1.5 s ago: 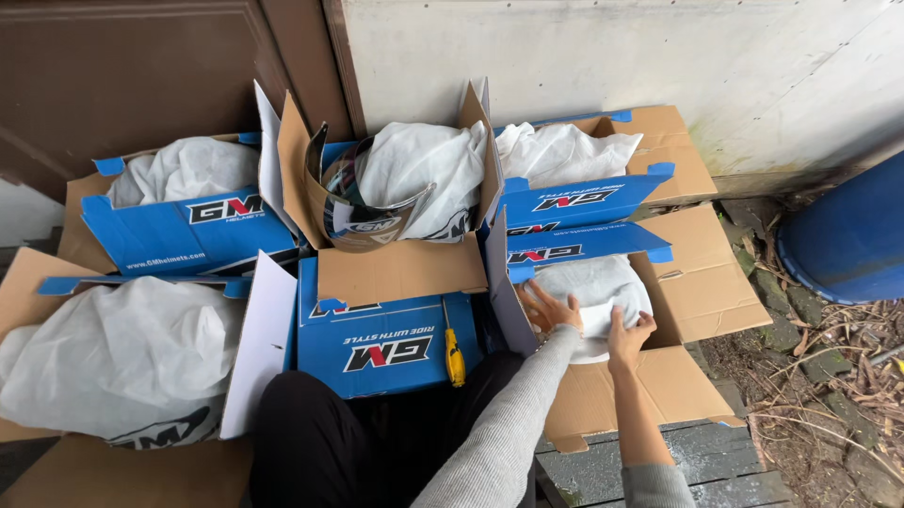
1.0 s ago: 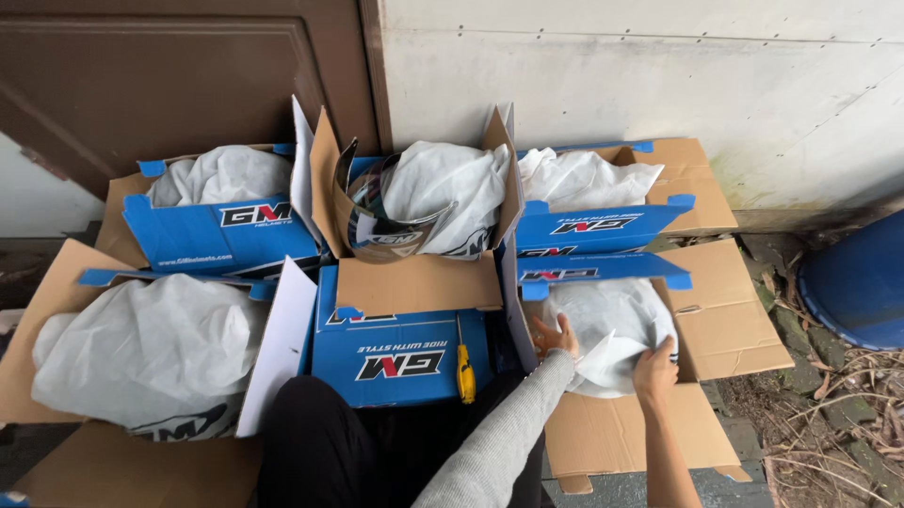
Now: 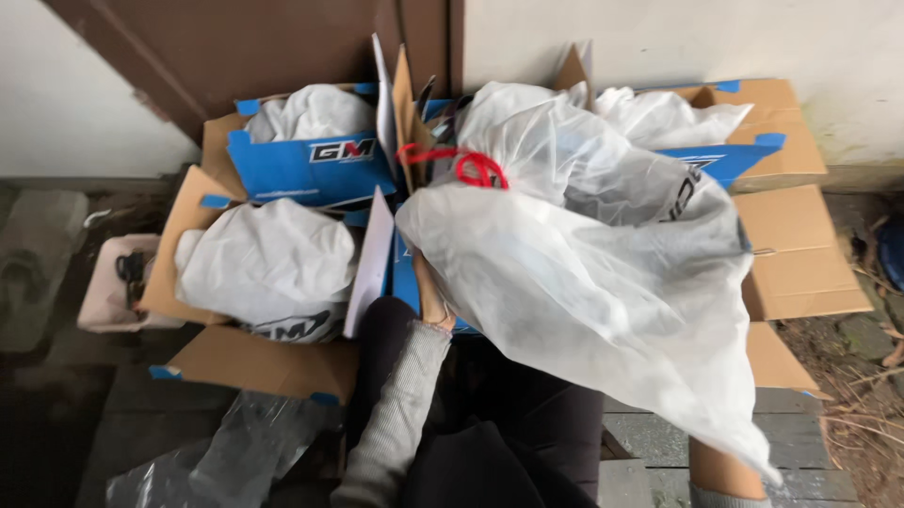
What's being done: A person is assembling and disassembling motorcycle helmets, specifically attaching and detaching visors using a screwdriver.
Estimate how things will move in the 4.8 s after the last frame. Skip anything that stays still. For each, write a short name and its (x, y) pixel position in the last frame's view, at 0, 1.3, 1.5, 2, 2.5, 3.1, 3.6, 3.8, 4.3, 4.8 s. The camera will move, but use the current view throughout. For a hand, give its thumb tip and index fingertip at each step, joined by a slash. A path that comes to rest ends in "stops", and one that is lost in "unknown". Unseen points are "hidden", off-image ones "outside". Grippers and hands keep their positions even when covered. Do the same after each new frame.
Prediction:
white drawstring helmet bag: (586, 254) (485, 302) (494, 311) (489, 316) (483, 315) (479, 325) (471, 330) (471, 319) (480, 305) (491, 308)
black motorcycle helmet: hidden hidden hidden hidden hidden hidden hidden hidden (506, 253) (477, 260)
left hand: (420, 252)/(435, 236) (439, 268)/(418, 217) (443, 264)/(424, 210) (496, 292)/(483, 246) (448, 295)/(473, 281) (467, 299)/(464, 290) (458, 323)/(462, 326) (456, 351)/(455, 356) (433, 280)/(437, 263) (403, 265)/(406, 249)
right hand: (686, 259)/(769, 301) (566, 264)/(560, 241) (456, 242)/(455, 225) (538, 208)/(528, 217) (690, 217)/(674, 220) (508, 301)/(512, 295) (528, 305)/(506, 297) (479, 301)/(474, 303) (494, 277)/(490, 276) (469, 266)/(466, 265)

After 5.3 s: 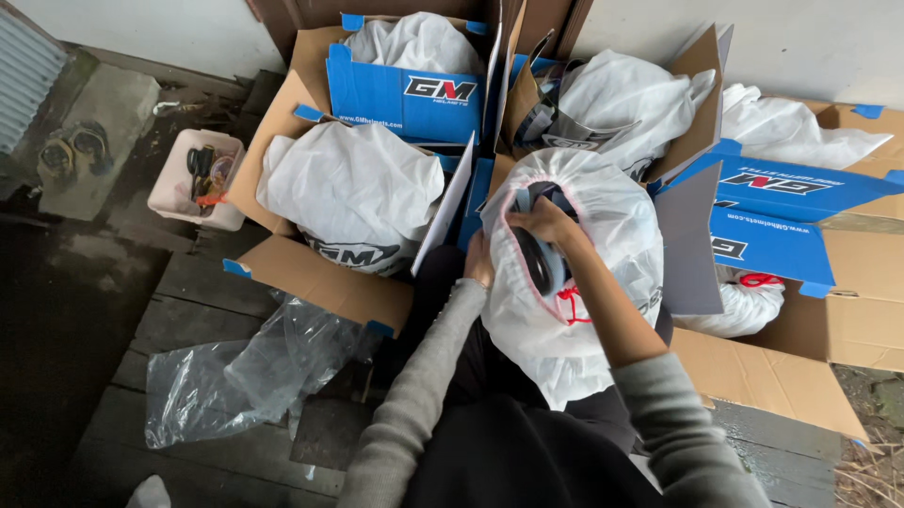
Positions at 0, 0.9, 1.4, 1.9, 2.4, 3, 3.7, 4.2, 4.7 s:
white drawstring helmet bag: (579, 275) (541, 319) (539, 298) (547, 295) (548, 310) (547, 321) (545, 277) (558, 328) (558, 328)
black motorcycle helmet: (544, 240) (580, 241) (577, 248) (580, 237) (592, 240) (594, 224) (694, 166) (580, 215) (555, 264)
left hand: (504, 239)/(501, 217) (500, 200)/(504, 196) (619, 165)/(630, 180) (543, 173)/(550, 164) (550, 190)/(556, 167) (499, 179)/(505, 177) (500, 195)/(499, 188) (485, 175)/(521, 189) (526, 161)/(523, 157)
right hand: (491, 226)/(524, 221) (605, 268)/(624, 231) (576, 290)/(599, 238) (610, 290)/(627, 243) (609, 218)/(653, 219) (706, 219)/(702, 207) (831, 246)/(808, 203) (626, 317)/(659, 253) (650, 280)/(621, 272)

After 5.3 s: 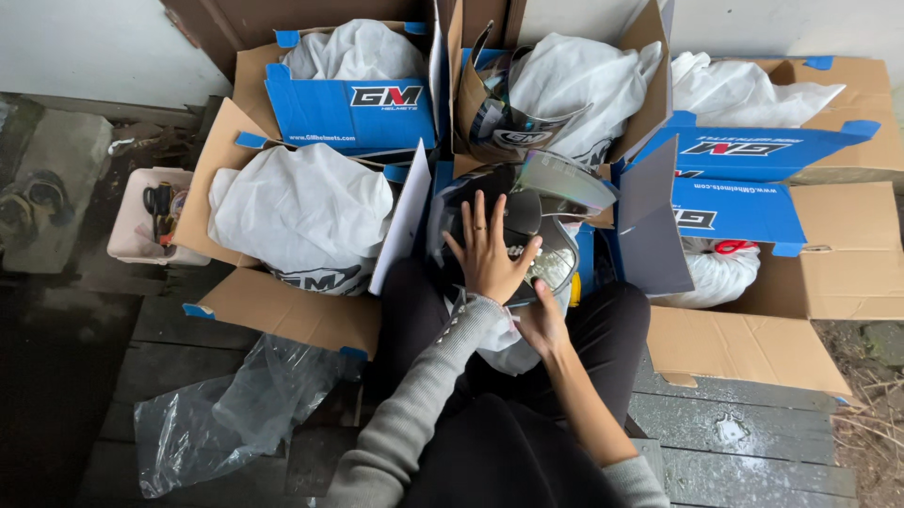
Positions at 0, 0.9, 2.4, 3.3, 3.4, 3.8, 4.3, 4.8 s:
yellow screwdriver: (575, 286) (622, 279) (508, 187) (506, 200) (509, 200) (516, 197) (512, 187) (523, 186)
left hand: (540, 245)/(506, 199) (542, 248)/(492, 186) (544, 244)/(494, 190) (546, 244)/(497, 191) (546, 243)/(499, 190) (547, 238)/(513, 194) stops
right hand: (537, 281)/(517, 261) (613, 286)/(631, 279) (504, 186)/(515, 153) (499, 194)/(506, 174) (505, 198)/(499, 182) (508, 199)/(504, 183) (510, 200)/(509, 170) (497, 178)/(539, 149)

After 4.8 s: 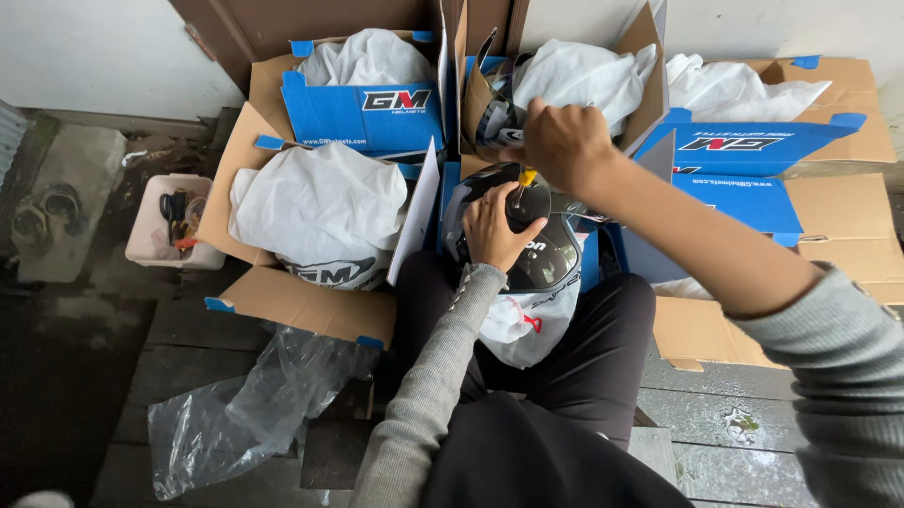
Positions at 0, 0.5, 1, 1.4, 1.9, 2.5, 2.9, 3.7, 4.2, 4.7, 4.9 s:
left hand: (550, 227)/(519, 185) (553, 226)/(522, 190) (552, 227)/(518, 190) (551, 226)/(519, 188) (551, 226)/(521, 192) (550, 226)/(521, 195) (548, 226)/(520, 196) (541, 206)/(538, 190) (541, 206)/(534, 192) (538, 197)/(536, 191) (540, 197)/(537, 193)
right hand: (502, 171)/(541, 143) (501, 158)/(527, 143) (509, 192)/(519, 171) (513, 179)/(514, 159) (511, 172)/(537, 149) (511, 179)/(519, 165) (512, 179)/(522, 169) (524, 182)/(512, 165) (514, 179)/(522, 155) (508, 161)/(528, 138) (517, 178)/(517, 164)

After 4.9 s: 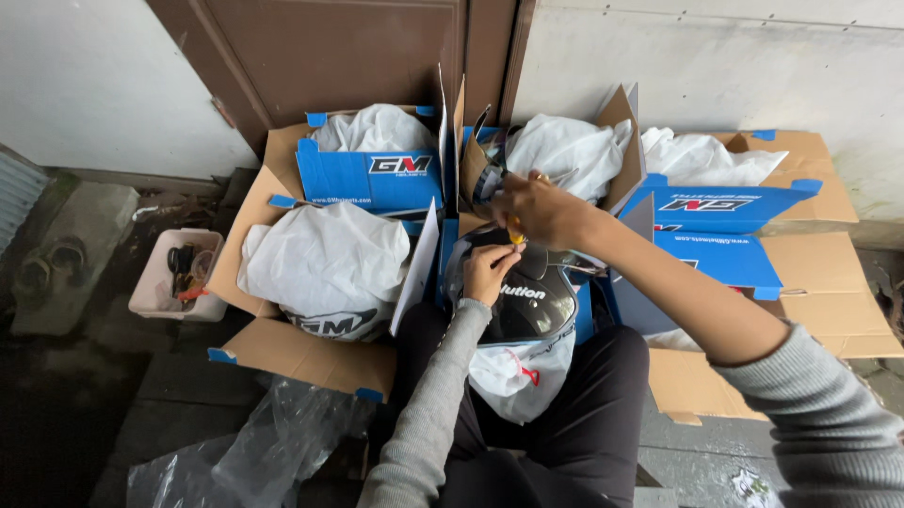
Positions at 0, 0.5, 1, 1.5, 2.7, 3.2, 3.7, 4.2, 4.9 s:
yellow screwdriver: (516, 231) (508, 224) (524, 237) (578, 239) (566, 301) hidden hidden hidden (639, 371)
black visor side cover: (531, 262) (531, 265) (533, 264) (527, 260) (510, 258) (523, 257) (521, 255) (526, 258) (587, 315)
left hand: (533, 252)/(530, 248) (535, 250)/(527, 248) (539, 254)/(535, 254) (531, 266)/(517, 240) (517, 271)/(501, 239) (517, 266)/(501, 238) (515, 265)/(499, 237) (516, 263)/(502, 236) (505, 262)/(491, 234)
right hand: (511, 235)/(510, 222) (519, 238)/(514, 209) (516, 229)/(512, 217) (583, 224)/(563, 215) (518, 264)/(527, 250) (581, 323)/(582, 322) (573, 319)/(573, 319) (528, 292)/(537, 248) (575, 337)/(599, 328)

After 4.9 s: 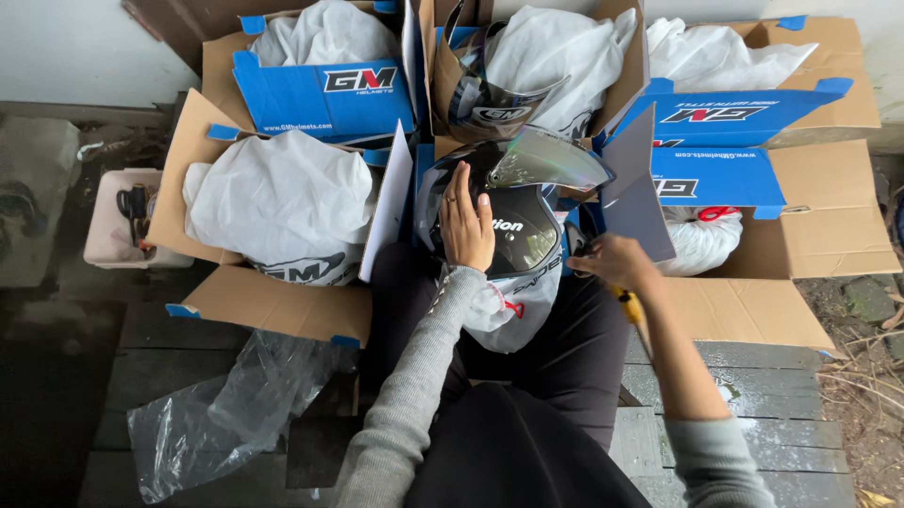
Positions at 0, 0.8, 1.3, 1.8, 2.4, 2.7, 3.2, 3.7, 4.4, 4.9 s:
black motorcycle helmet: (492, 212) (489, 206) (505, 203) (517, 224) (501, 225) (492, 231) (490, 237) stops
yellow screwdriver: (631, 306) (575, 296) (581, 301) hidden hidden hidden (599, 300) (549, 181) (527, 193) (514, 197)
left hand: (485, 196)/(468, 164) (524, 267)/(536, 214) (479, 202)/(466, 167) (435, 233)/(423, 248) (465, 221)/(457, 188) (519, 240)/(501, 186) (521, 234)/(505, 191) (515, 239)/(500, 203) stops
right hand: (564, 273)/(591, 261) (551, 248)/(552, 239) (552, 230)/(572, 229) (490, 243)/(503, 190) (453, 278)/(452, 247) (455, 295)/(463, 287) (519, 246)/(519, 235) (582, 118)/(570, 118) (542, 141)/(532, 151) (491, 181)/(537, 159)

